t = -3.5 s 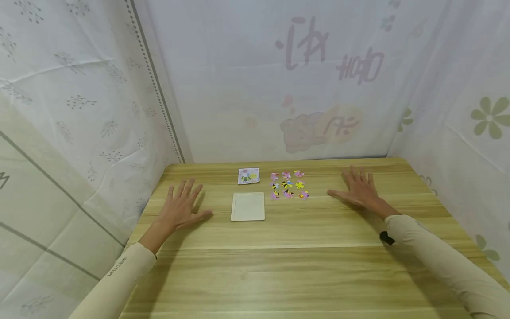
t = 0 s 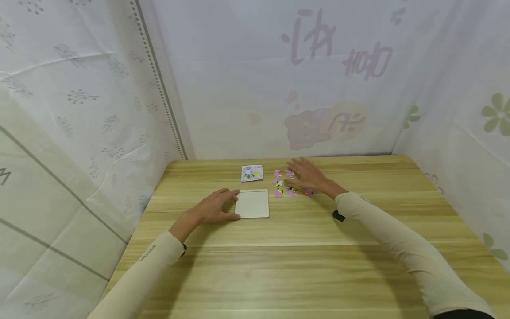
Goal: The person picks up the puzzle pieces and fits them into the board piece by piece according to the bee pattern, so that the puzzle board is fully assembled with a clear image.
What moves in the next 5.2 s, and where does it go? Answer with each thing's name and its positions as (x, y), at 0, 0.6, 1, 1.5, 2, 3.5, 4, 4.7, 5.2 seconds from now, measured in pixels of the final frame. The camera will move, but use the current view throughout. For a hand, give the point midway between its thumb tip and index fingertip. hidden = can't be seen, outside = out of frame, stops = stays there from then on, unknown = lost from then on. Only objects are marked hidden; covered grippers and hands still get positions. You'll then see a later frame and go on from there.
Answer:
pink corner puzzle piece: (278, 174) (278, 174) (277, 174) (273, 174) (265, 180) (243, 197) stops
right hand: (282, 173) (275, 175) (272, 174) (269, 175) (261, 182) (239, 198) (240, 196) (263, 184) (277, 176)

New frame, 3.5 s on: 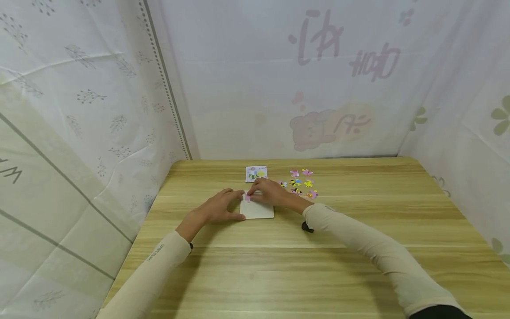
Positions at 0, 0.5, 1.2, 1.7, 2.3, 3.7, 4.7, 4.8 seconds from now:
pink edge puzzle piece with red patch: (295, 174) (295, 174) hidden hidden (294, 173) (285, 176) (269, 188) (266, 190)
right hand: (243, 198) (244, 197) (267, 185) (282, 176) (286, 174) (279, 178) (264, 190) (262, 192)

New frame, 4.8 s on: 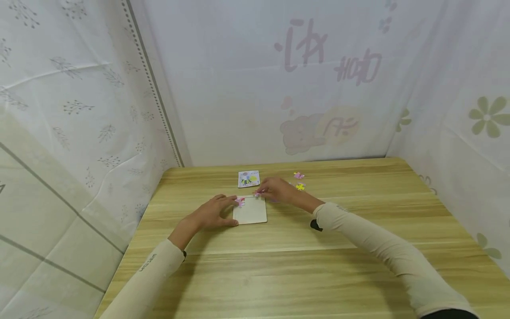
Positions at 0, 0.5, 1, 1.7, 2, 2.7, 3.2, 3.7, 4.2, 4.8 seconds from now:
pink edge puzzle piece with red patch: (258, 194) (249, 201) stops
right hand: (254, 196) (246, 201) (243, 204) (243, 203) (242, 203) (245, 199) (262, 191) (275, 182) (286, 179) (292, 177)

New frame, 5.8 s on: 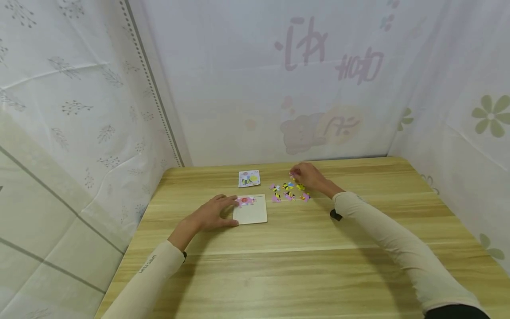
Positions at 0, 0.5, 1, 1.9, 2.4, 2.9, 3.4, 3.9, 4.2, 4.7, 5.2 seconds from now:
pink corner puzzle piece with yellow tab: (292, 176) (292, 177) (288, 178) (276, 188) (269, 195) (260, 200) stops
right hand: (287, 176) (285, 178) (281, 180) (268, 193) (261, 199) (253, 202) (250, 203) (249, 203) (249, 203) (252, 201) (266, 190)

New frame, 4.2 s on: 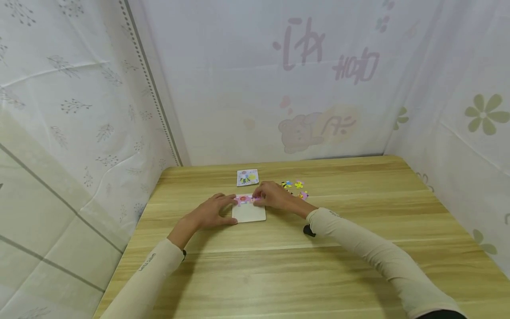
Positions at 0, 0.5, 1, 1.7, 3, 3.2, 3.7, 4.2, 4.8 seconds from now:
puzzle piece with bee tail and white wing: (274, 186) (274, 186) (274, 186) (275, 186) (270, 187) (268, 187) (267, 190) (260, 198) (248, 208)
right hand: (248, 202) (250, 199) (264, 189) (267, 188) (265, 186) (264, 185) (263, 189) (256, 196) (244, 206)

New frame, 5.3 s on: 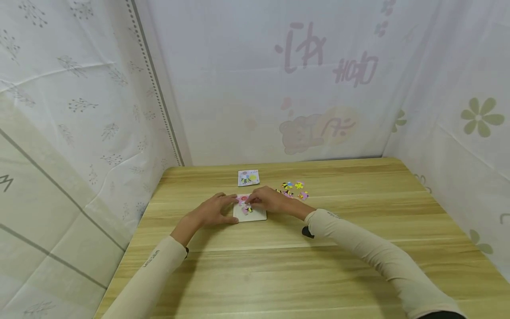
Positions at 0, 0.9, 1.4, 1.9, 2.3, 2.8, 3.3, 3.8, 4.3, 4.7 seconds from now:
right hand: (243, 206) (236, 208) (236, 207) (235, 208) (237, 208) (252, 195) (275, 183) (284, 185) (279, 179) (279, 183)

